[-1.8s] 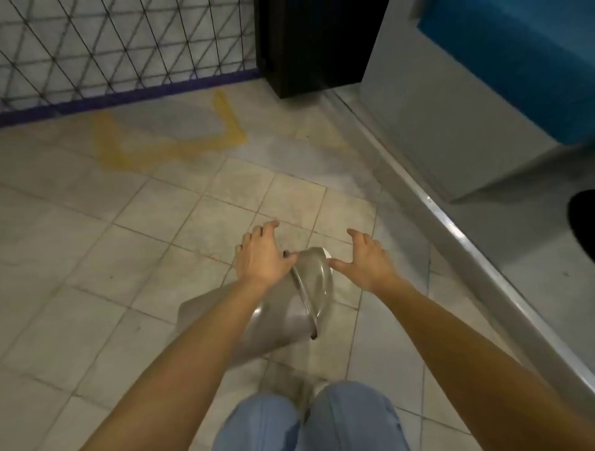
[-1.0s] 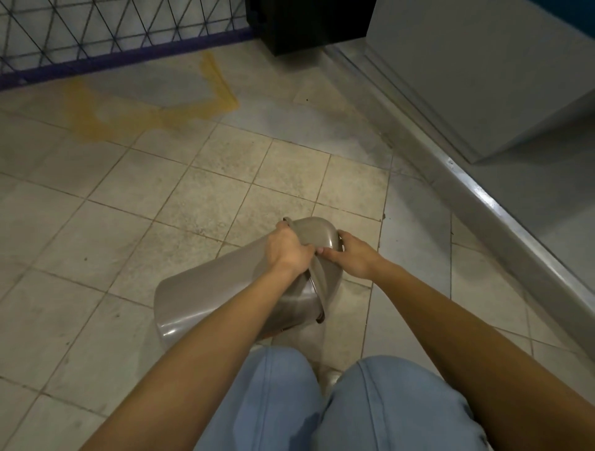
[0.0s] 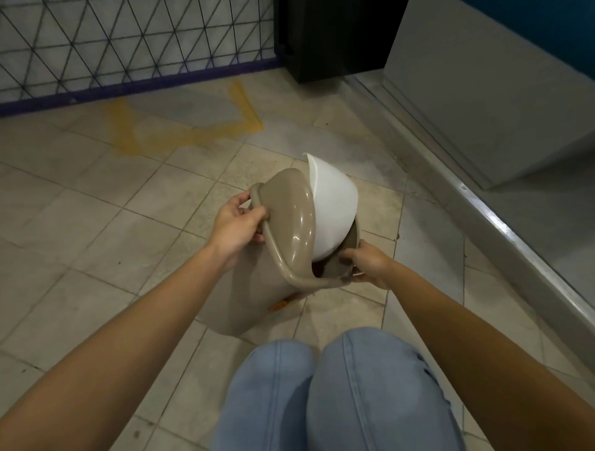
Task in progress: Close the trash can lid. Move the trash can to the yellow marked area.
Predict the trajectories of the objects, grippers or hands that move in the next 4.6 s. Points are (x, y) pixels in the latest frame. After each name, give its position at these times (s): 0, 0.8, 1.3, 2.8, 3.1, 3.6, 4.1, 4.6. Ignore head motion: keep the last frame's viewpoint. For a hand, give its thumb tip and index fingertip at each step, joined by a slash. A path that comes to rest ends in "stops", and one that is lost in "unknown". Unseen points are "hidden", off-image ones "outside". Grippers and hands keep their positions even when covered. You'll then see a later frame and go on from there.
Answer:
beige trash can with white swing lid: (284, 246) (244, 239) (234, 240) (215, 182) (211, 170) (193, 146) (175, 125) (170, 109)
left hand: (264, 213)/(251, 192) (176, 227)/(198, 236) (164, 229)/(187, 239) (214, 221)/(162, 173) (208, 204)/(153, 165) (189, 178)/(148, 145) (171, 154)/(128, 126) (164, 136)/(128, 111)
right hand: (338, 253)/(343, 251) (286, 255)/(305, 224) (274, 266)/(296, 221) (253, 215)/(260, 164) (247, 200)/(253, 153) (228, 177)/(236, 134) (209, 158)/(223, 123) (200, 137)/(218, 105)

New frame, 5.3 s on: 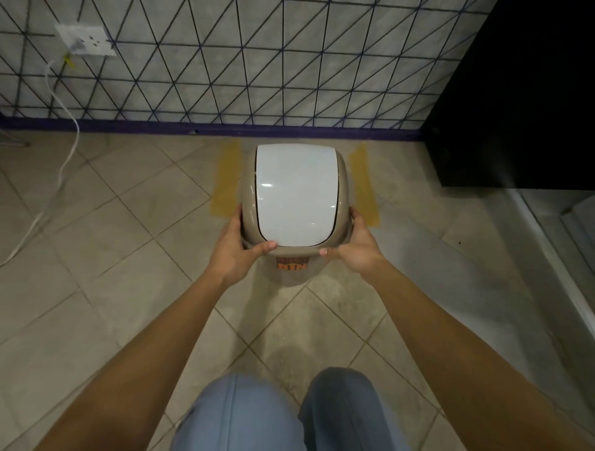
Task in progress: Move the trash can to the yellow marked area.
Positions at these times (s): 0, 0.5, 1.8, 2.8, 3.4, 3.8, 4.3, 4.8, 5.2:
beige trash can with white swing lid: (295, 210) (295, 177) (295, 142) (297, 101) (299, 91) (300, 89) stops
left hand: (278, 242)/(252, 201) (280, 205)/(249, 168) (276, 172)/(247, 140) (277, 124)/(262, 110) (277, 111)/(267, 103) (278, 109)/(266, 101) (280, 104)/(260, 87) (280, 105)/(262, 87) (282, 108)/(267, 88)
right hand: (318, 251)/(346, 205) (316, 216)/(345, 177) (311, 170)/(338, 143) (312, 125)/(333, 102) (313, 112)/(338, 93) (314, 109)/(340, 93) (315, 108)/(337, 91) (316, 109)/(339, 93) (320, 110)/(341, 94)

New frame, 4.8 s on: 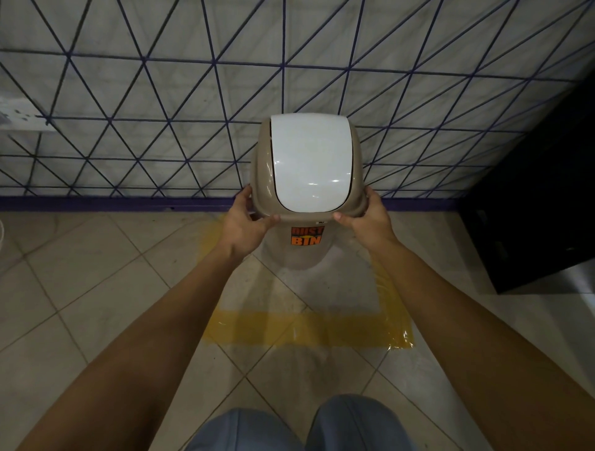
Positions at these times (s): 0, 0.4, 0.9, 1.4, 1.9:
left hand: (278, 214)/(253, 183) (283, 217)/(259, 184) (293, 215)/(265, 179) (289, 215)/(261, 178) (284, 211)/(255, 179)
right hand: (332, 215)/(361, 186) (336, 216)/(364, 187) (336, 214)/(365, 178) (335, 214)/(364, 179) (337, 210)/(381, 189)

